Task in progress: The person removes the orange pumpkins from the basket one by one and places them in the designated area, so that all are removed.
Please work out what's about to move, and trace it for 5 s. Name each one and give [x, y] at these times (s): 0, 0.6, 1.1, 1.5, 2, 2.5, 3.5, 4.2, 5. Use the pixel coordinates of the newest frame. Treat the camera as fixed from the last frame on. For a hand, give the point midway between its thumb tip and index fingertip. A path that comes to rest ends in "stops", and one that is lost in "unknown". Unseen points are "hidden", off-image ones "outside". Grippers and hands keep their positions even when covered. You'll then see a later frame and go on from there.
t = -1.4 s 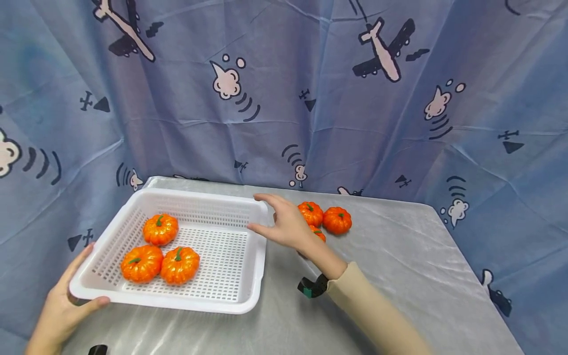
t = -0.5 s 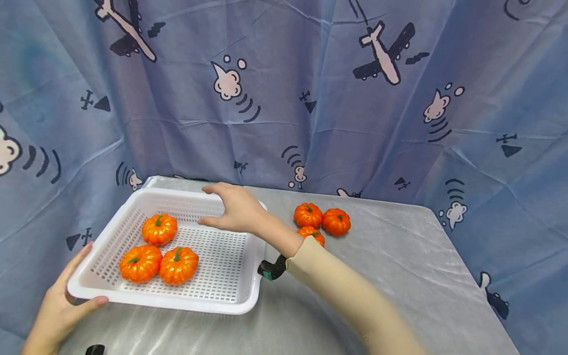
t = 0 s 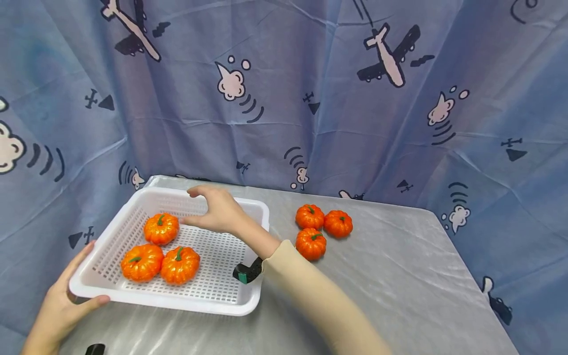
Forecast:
small orange pumpkin: [180, 265] [180, 265] [180, 265] [179, 266] [180, 265] [178, 262] [189, 236] [227, 224] [302, 228]
right hand: [194, 206] [187, 218] [188, 246] [192, 260] [194, 261] [193, 258] [203, 234] [240, 225] [314, 232]

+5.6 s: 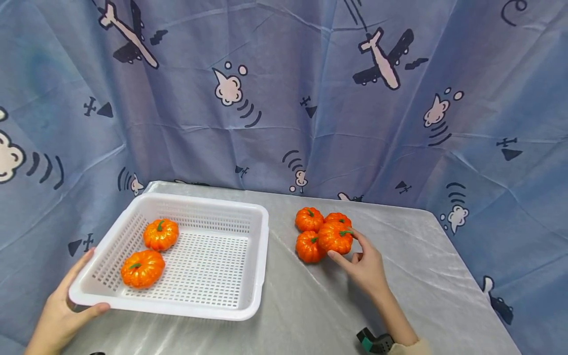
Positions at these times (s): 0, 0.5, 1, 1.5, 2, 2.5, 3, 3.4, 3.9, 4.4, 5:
small orange pumpkin: [335, 238] [343, 242] [342, 248] stops
right hand: [347, 240] [355, 243] [353, 248] [353, 248] [356, 244] [335, 223] [274, 219] [239, 219] [203, 212] [185, 213] [175, 219]

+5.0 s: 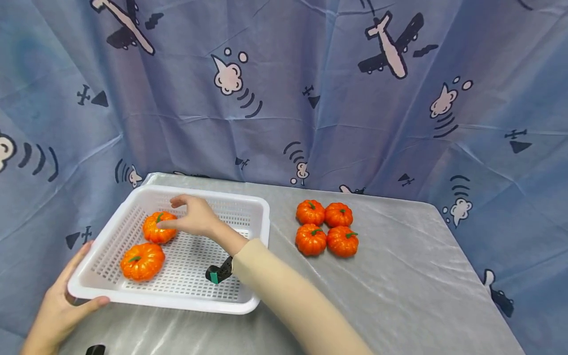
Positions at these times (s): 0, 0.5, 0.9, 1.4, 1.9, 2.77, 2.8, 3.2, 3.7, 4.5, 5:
small orange pumpkin: [160, 228] [160, 227] [159, 228] [158, 223] [147, 205] [196, 217] [199, 217] [238, 215] [288, 230] [317, 260] [314, 272]
right hand: [174, 213] [179, 226] [178, 227] [175, 223] [167, 208] [214, 219] [217, 219] [255, 218] [304, 234] [333, 263] [328, 273]

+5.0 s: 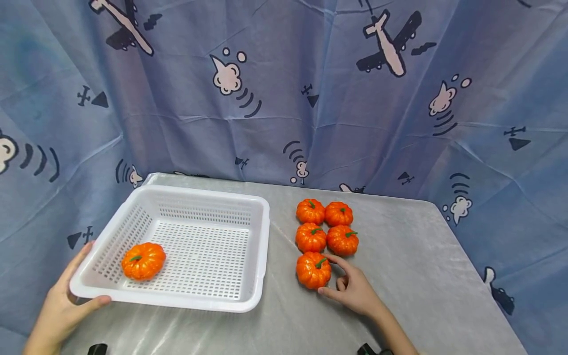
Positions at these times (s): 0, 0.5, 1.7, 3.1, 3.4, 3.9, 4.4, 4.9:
right hand: [328, 271] [329, 270] [303, 236] [179, 203] [168, 204] [165, 248] [165, 256] [160, 257]

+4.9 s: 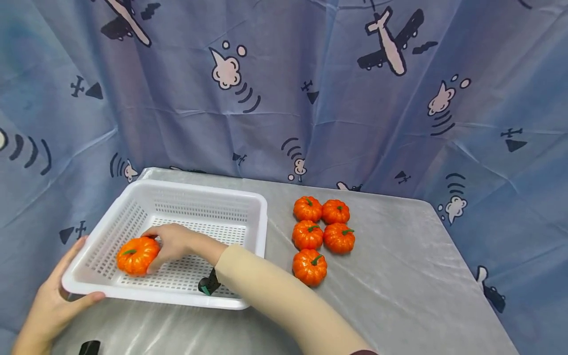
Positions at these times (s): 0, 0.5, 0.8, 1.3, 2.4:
small orange pumpkin: [138, 255] [132, 230] [136, 230] [203, 229] [346, 261]
right hand: [154, 254] [148, 231] [154, 231] [217, 233] [357, 263]

